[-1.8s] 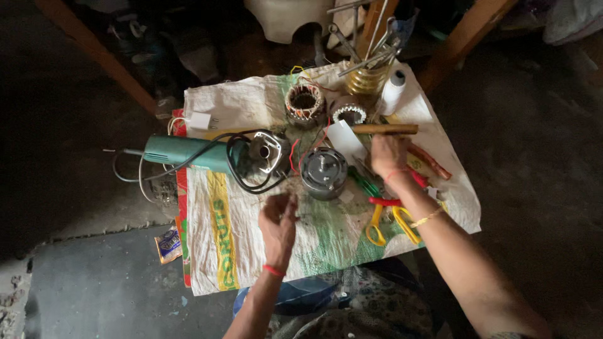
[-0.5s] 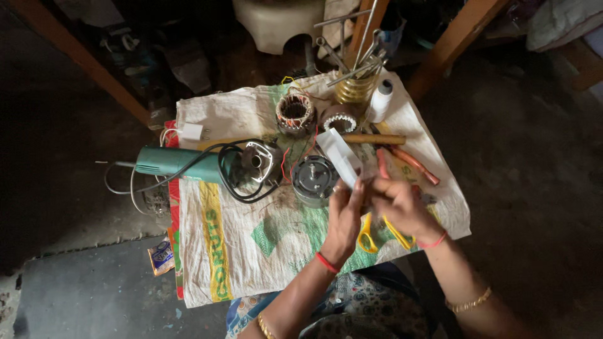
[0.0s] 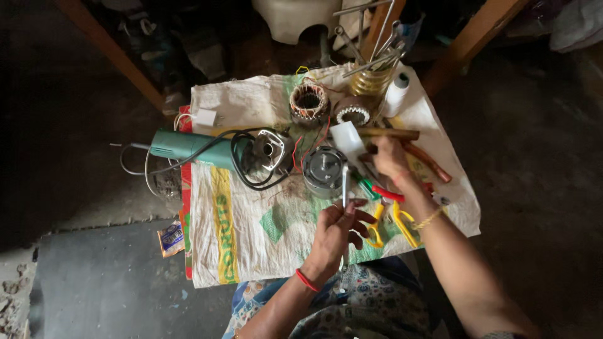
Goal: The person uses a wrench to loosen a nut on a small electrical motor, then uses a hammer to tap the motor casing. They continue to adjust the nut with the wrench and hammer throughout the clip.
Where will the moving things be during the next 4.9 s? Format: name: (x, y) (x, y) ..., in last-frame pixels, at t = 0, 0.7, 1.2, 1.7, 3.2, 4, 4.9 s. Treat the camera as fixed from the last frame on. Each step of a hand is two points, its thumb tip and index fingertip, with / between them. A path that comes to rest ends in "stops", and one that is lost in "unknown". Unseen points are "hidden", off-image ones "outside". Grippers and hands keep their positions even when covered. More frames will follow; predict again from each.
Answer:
silver ring wrench: (345, 209) (357, 201) (356, 136) (351, 125) (363, 152) (347, 173) (369, 154)
white plastic sheet: (350, 142) (385, 133) stops
left hand: (352, 205)/(365, 204) (363, 213)/(367, 218) (354, 196)/(297, 152) (342, 192)/(307, 155) (343, 193)/(307, 153) (345, 198)/(317, 153) (342, 195)/(313, 153)
right hand: (371, 154)/(369, 146) (355, 185)/(351, 187) (349, 135)/(347, 133) (341, 138)/(338, 133) (356, 156)/(357, 156) (336, 179)/(334, 177) (372, 159)/(365, 148)

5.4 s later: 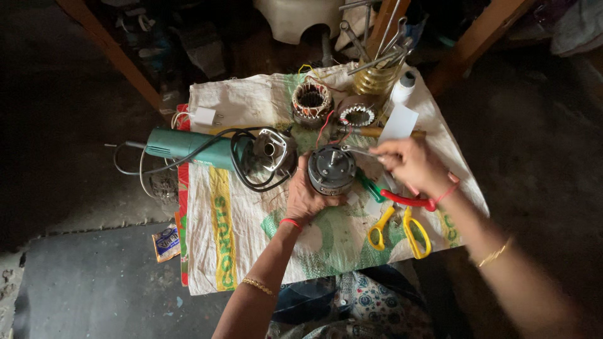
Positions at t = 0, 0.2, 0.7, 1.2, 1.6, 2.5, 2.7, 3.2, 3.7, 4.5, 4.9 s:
silver ring wrench: (376, 155) (371, 130) (369, 144) (353, 186) (352, 181) (356, 119) (354, 158) (351, 184) (351, 181) (353, 184) (357, 180)
left hand: (346, 199)/(316, 153) (344, 201)/(321, 155) (346, 200)/(318, 153) (345, 200)/(315, 151) (346, 201)/(319, 154) (348, 197)/(315, 153) (343, 191)/(302, 151) stops
right hand: (383, 161)/(370, 153) (383, 136)/(372, 131) (383, 144)/(377, 141) (361, 191)/(349, 181) (355, 186)/(348, 179) (364, 123)/(360, 115) (367, 162)/(365, 152) (365, 189)/(354, 178) (364, 188)/(350, 175) (364, 192)/(351, 178) (371, 189)/(358, 176)

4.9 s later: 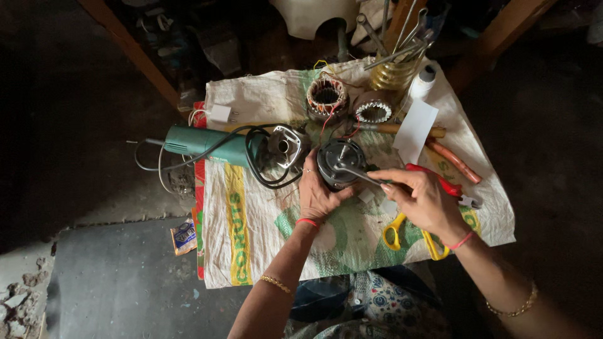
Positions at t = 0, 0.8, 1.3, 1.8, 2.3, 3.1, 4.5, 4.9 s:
silver ring wrench: (370, 179) (365, 187) (357, 156) (387, 153) (390, 152) (425, 103) (408, 164) (410, 165)
right hand: (386, 189)/(371, 175) (379, 197)/(365, 185) (373, 152)/(364, 151) (398, 159)/(393, 154) (399, 160)/(396, 152) (421, 113)/(422, 107) (359, 143)/(360, 139) (360, 146)/(362, 140)

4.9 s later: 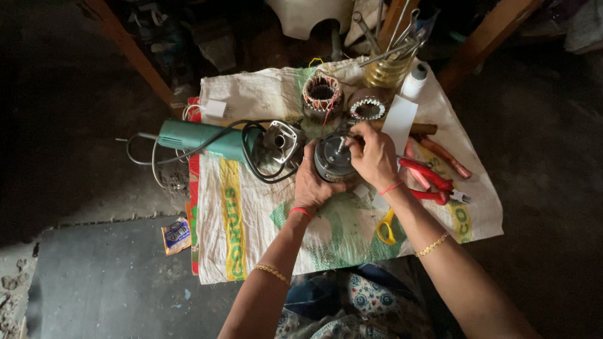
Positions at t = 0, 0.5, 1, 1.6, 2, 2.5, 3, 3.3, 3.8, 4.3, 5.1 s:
silver ring wrench: (402, 158) (404, 161) (404, 161) (390, 157) (389, 156) (389, 156) (390, 155) (385, 154) (396, 134) (358, 174) (356, 171)
left hand: (346, 186)/(320, 140) (346, 188)/(322, 142) (345, 189)/(320, 141) (336, 170)/(318, 141) (326, 167)/(316, 139) (326, 165)/(316, 139) (333, 166)/(314, 139) (348, 186)/(314, 143) stops
right hand: (354, 140)/(356, 134) (351, 135)/(356, 136) (357, 138)/(351, 134) (314, 169)/(334, 169) (323, 167)/(332, 170) (322, 166)/(331, 168) (329, 170)/(334, 170) (378, 153)/(381, 148) (395, 150)/(394, 145) (359, 174)/(355, 167) (359, 169)/(356, 173)

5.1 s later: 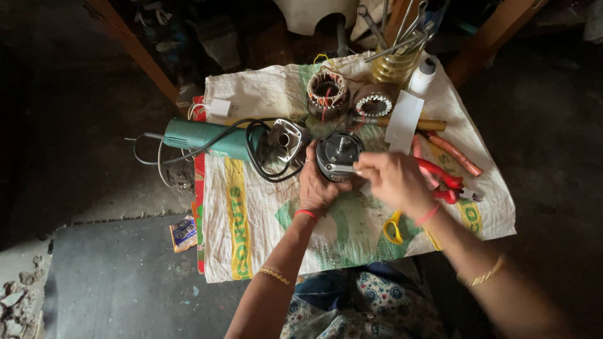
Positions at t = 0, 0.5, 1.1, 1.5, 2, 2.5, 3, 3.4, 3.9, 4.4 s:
silver ring wrench: (361, 169) (367, 164) (355, 182) (358, 167) (399, 123) (365, 178) (360, 178) (363, 167) (385, 102) (413, 150)
left hand: (353, 183)/(323, 138) (353, 184)/(324, 138) (357, 177)/(319, 136) (355, 183)/(323, 136) (355, 183)/(323, 136) (356, 183)/(320, 137) (355, 181)/(321, 138) (361, 183)/(323, 137) (356, 183)/(322, 139) (345, 168)/(321, 137)
right hand: (364, 167)/(361, 171) (370, 164)/(361, 158) (364, 187)/(353, 180) (361, 168)/(351, 162) (403, 129)/(400, 123) (365, 176)/(357, 165) (368, 184)/(357, 174) (367, 169)/(359, 169) (388, 117)/(393, 121) (337, 169)/(354, 168)

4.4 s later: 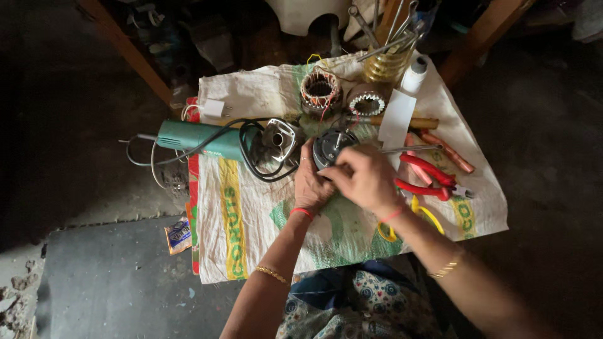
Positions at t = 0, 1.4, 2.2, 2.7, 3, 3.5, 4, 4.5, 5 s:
left hand: (338, 167)/(313, 137) (331, 163)/(312, 137) (333, 162)/(313, 135) (347, 179)/(312, 139) (351, 179)/(315, 140) (351, 178)/(314, 139) (350, 182)/(314, 137) stops
right hand: (330, 169)/(346, 167) (324, 164)/(329, 161) (325, 168)/(328, 163) (355, 132)/(355, 130) (343, 134)/(352, 131) (346, 132)/(347, 128) (347, 133)/(348, 126) (341, 142)/(334, 132) (332, 144)/(350, 136)

